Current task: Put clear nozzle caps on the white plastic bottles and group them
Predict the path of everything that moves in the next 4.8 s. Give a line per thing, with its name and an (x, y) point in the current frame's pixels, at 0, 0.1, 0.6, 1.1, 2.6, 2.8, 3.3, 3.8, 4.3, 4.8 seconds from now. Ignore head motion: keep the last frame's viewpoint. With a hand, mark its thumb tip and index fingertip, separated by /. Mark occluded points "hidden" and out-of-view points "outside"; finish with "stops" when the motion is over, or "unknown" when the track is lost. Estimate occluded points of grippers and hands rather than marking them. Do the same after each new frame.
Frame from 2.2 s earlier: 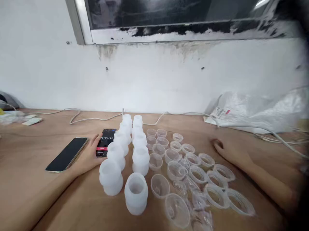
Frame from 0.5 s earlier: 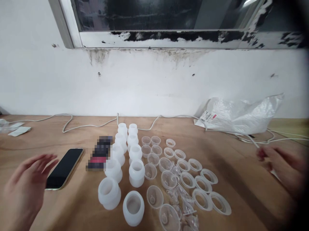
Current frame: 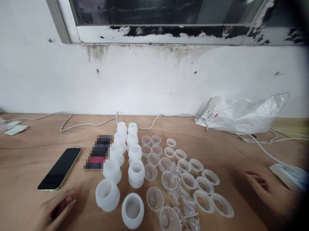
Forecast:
translucent screw collar ring: (204, 201) (204, 201) (204, 201) hidden (209, 198) (194, 206) (163, 185) (148, 165) (147, 156) (150, 159)
clear pointed nozzle: hidden hidden hidden hidden hidden hidden hidden (195, 197) (155, 160) (154, 160)

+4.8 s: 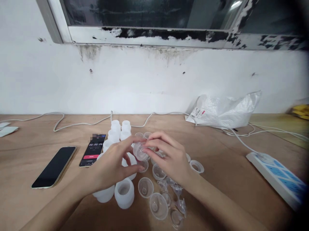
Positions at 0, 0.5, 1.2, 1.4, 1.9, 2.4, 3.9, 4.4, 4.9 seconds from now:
translucent screw collar ring: (141, 151) (142, 153) (142, 154) (142, 157) (143, 164) (145, 167) (142, 166) (140, 164) (143, 165)
clear pointed nozzle: (142, 151) (142, 149) (142, 146) (142, 148) (143, 154) (146, 156) (142, 154) stops
left hand: (143, 164)/(149, 143) (139, 154)/(151, 146) (133, 155)/(139, 152) (131, 156)/(138, 154) (133, 164)/(137, 163) unknown
right hand: (147, 149)/(144, 150) (144, 152)/(145, 142) (152, 154)/(146, 150) (153, 155)/(146, 151) (153, 158)/(149, 158) (149, 164)/(145, 162) (151, 163)/(146, 160) (151, 160)/(144, 155) (153, 158)/(146, 158)

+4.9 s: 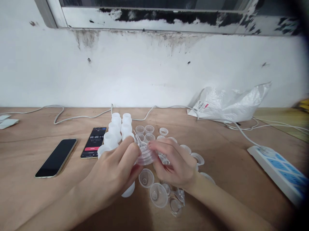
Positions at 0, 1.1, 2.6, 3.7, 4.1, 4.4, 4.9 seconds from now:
white plastic bottle: (128, 190) (128, 190) (128, 190) (128, 190) (128, 190) (128, 190) (123, 185)
translucent screw collar ring: (144, 157) (141, 148) (148, 157) (139, 144) (139, 146) (128, 134) (116, 134)
clear pointed nozzle: (142, 146) (141, 140) (146, 144) (137, 145) (138, 146) (121, 130) (106, 129)
left hand: (137, 157)/(137, 161) (135, 147)/(135, 146) (145, 169)/(138, 160) (138, 151)/(142, 133) (133, 149)/(145, 136) (129, 141)/(124, 120) (115, 142)/(108, 115)
right hand: (154, 149)/(147, 150) (146, 150)/(146, 147) (154, 154)/(148, 154) (150, 144)/(148, 128) (147, 141)/(144, 133) (137, 160)/(133, 145) (127, 196)/(124, 175)

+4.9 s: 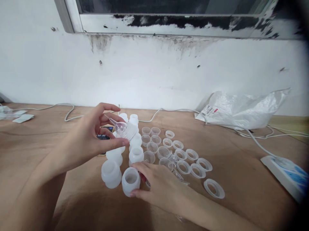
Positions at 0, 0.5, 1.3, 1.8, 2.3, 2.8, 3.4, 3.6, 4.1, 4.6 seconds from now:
white plastic bottle: (131, 182) (159, 175) (160, 148) (163, 152) (161, 145) (161, 147) (175, 176) (164, 150) (168, 162) (160, 150)
translucent screw collar ring: (127, 132) (123, 122) (144, 140) (145, 146) (143, 141) (144, 139) (149, 153) (149, 138) (147, 149) (141, 135)
clear pointed nozzle: (119, 126) (112, 115) (135, 137) (136, 141) (135, 138) (137, 134) (140, 144) (142, 131) (139, 143) (133, 128)
left hand: (127, 140)/(121, 114) (119, 128)/(123, 116) (147, 147)/(144, 135) (146, 156)/(151, 139) (145, 148)/(142, 130) (143, 149)/(141, 120) (144, 167)/(152, 136) (149, 165)/(149, 122) (150, 165)/(153, 145) (147, 149)/(148, 132)
right hand: (134, 194)/(131, 174) (169, 171)/(153, 147) (150, 156)/(154, 137) (149, 164)/(149, 135) (153, 155)/(149, 135) (149, 159)/(156, 138) (169, 158)/(149, 151) (153, 159)/(158, 140) (153, 173)/(158, 147) (153, 177)/(149, 138)

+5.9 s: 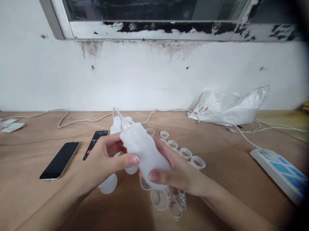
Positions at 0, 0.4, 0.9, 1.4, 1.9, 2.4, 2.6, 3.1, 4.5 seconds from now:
white plastic bottle: (147, 157) (120, 134) (120, 143) (127, 162) (135, 156) (141, 157) (143, 156) (128, 152) (133, 153)
translucent screw collar ring: (131, 133) (103, 109) (124, 120) (146, 138) (152, 144) (153, 142) (155, 141) (148, 143) (147, 142)
clear pointed nozzle: (124, 122) (96, 97) (127, 108) (153, 128) (160, 135) (161, 134) (162, 133) (157, 138) (155, 137)
clear dome cover cap: (160, 200) (160, 200) (171, 190) (183, 121) (188, 129) (181, 142) (181, 141) (167, 127) (157, 136)
left hand: (138, 153)/(140, 147) (109, 118)/(117, 120) (123, 131)/(129, 124) (139, 142)/(141, 142) (146, 165)/(143, 146) (147, 167)/(145, 140) (149, 165)/(144, 142) (135, 161)/(129, 139) (140, 159)/(132, 144)
right hand: (143, 176)/(135, 144) (161, 212)/(156, 182) (181, 192)/(157, 170) (175, 133)/(171, 117) (178, 138)/(178, 119) (158, 149)/(168, 133) (159, 144)/(168, 131) (164, 138)/(168, 117) (153, 145)/(149, 130)

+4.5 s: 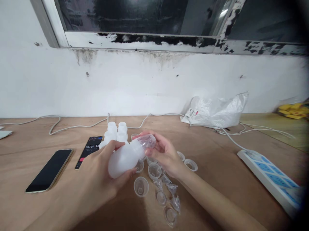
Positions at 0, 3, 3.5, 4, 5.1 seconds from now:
white plastic bottle: (125, 160) (178, 128) stops
translucent screw collar ring: (138, 149) (182, 121) stops
clear pointed nozzle: (144, 143) (184, 117) stops
clear dome cover cap: (146, 142) (184, 116) stops
left hand: (133, 166)/(124, 150) (85, 190)/(89, 176) outside outside (128, 217)/(138, 214)
right hand: (144, 151)/(141, 136) (176, 135)/(187, 121) outside unknown

